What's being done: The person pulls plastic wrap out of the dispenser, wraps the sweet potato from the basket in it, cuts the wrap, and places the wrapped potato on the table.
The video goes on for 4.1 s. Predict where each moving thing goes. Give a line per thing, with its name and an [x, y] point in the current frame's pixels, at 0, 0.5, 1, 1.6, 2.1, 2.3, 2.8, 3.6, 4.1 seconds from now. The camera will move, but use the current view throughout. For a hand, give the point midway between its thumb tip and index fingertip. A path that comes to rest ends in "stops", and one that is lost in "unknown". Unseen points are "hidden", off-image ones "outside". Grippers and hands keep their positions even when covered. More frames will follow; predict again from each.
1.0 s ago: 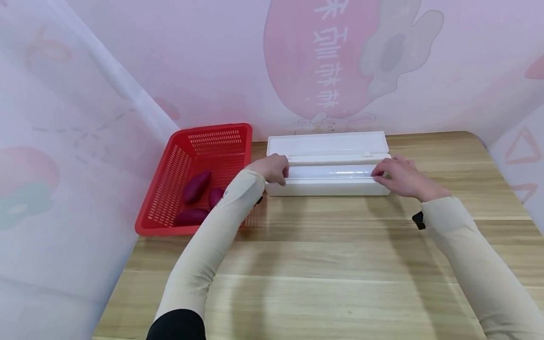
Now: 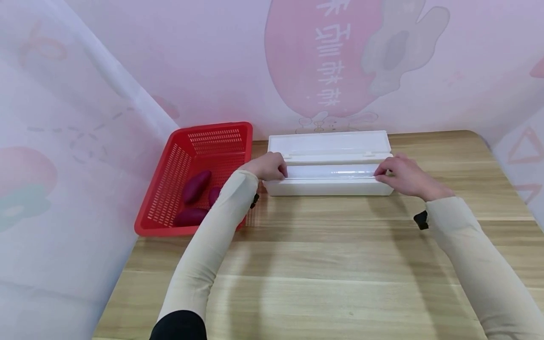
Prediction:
clear plastic wrap sheet: [331, 174] [331, 173] [332, 173] [331, 170] [331, 168] [330, 166] [330, 165] [330, 162] [330, 160]
left hand: [275, 178] [276, 177] [275, 174] [273, 169] [271, 165] [270, 164] [265, 160] [263, 155] [262, 151]
right hand: [364, 179] [364, 177] [365, 174] [368, 169] [371, 164] [372, 163] [373, 159] [378, 151] [386, 147]

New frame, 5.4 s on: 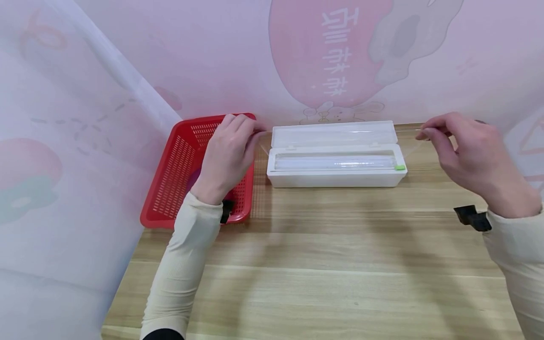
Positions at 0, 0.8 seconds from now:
left hand: [255, 132] [250, 150]
right hand: [414, 131] [426, 147]

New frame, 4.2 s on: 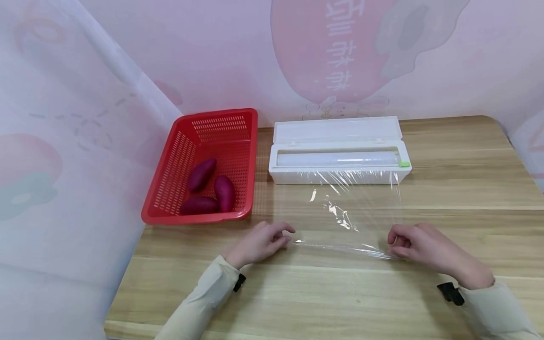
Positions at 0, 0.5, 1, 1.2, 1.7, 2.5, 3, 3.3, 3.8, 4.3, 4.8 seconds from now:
left hand: [282, 236] [283, 240] [284, 244] [284, 247] [281, 251] [279, 251] [278, 253] [262, 237] [232, 194] [225, 187] [222, 189]
right hand: [377, 247] [375, 249] [374, 251] [375, 252] [376, 256] stops

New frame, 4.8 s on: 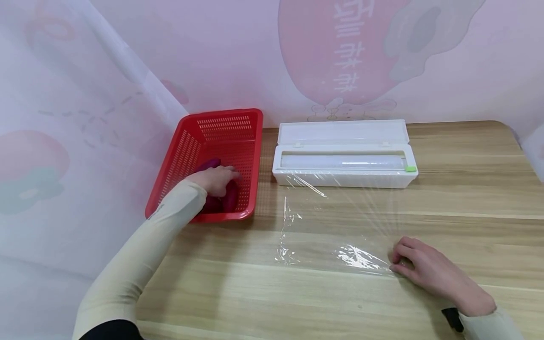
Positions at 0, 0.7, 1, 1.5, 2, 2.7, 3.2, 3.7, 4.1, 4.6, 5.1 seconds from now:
purple sweet potato: [230, 196] [232, 194] [233, 194] [234, 191] [227, 179] [222, 161] [227, 160] [249, 162] [275, 168] [310, 185] [330, 196]
left hand: [225, 188] [222, 188] [221, 189] [224, 190] [217, 178] [213, 164] [218, 162] [239, 164] [264, 169] [297, 185] [316, 197]

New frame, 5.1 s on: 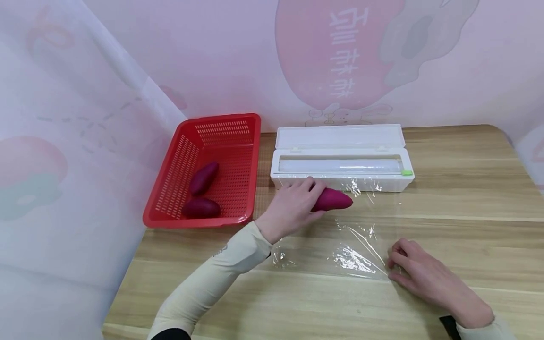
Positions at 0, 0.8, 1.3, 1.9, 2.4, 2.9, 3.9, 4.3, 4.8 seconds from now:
purple sweet potato: [328, 199] [345, 219] [343, 222] [342, 222] [340, 222] [340, 222] [340, 222] [340, 222] [337, 214]
clear plastic wrap sheet: [338, 228] [339, 232] [339, 234] [339, 234] [338, 233] [338, 231] [338, 219] [339, 211] [340, 205]
left hand: [314, 200] [329, 219] [329, 222] [327, 219] [305, 242] [281, 263] [281, 242] [283, 223] [284, 206]
right hand: [377, 270] [375, 271] [375, 270] [374, 273] [378, 274] [379, 273] [388, 253] [386, 233] [384, 214]

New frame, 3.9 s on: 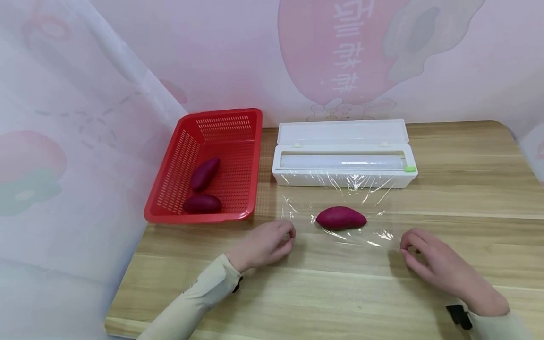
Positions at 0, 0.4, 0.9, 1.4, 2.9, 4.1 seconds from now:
purple sweet potato: [341, 218] [341, 218] [339, 210] [339, 210] [340, 205] [343, 202]
clear plastic wrap sheet: [340, 216] [341, 207] [342, 202] stops
left hand: [282, 239] [284, 220] [286, 202] [287, 190] [289, 192] [290, 195]
right hand: [389, 251] [388, 230] [386, 211] [382, 200] [375, 201] [372, 201]

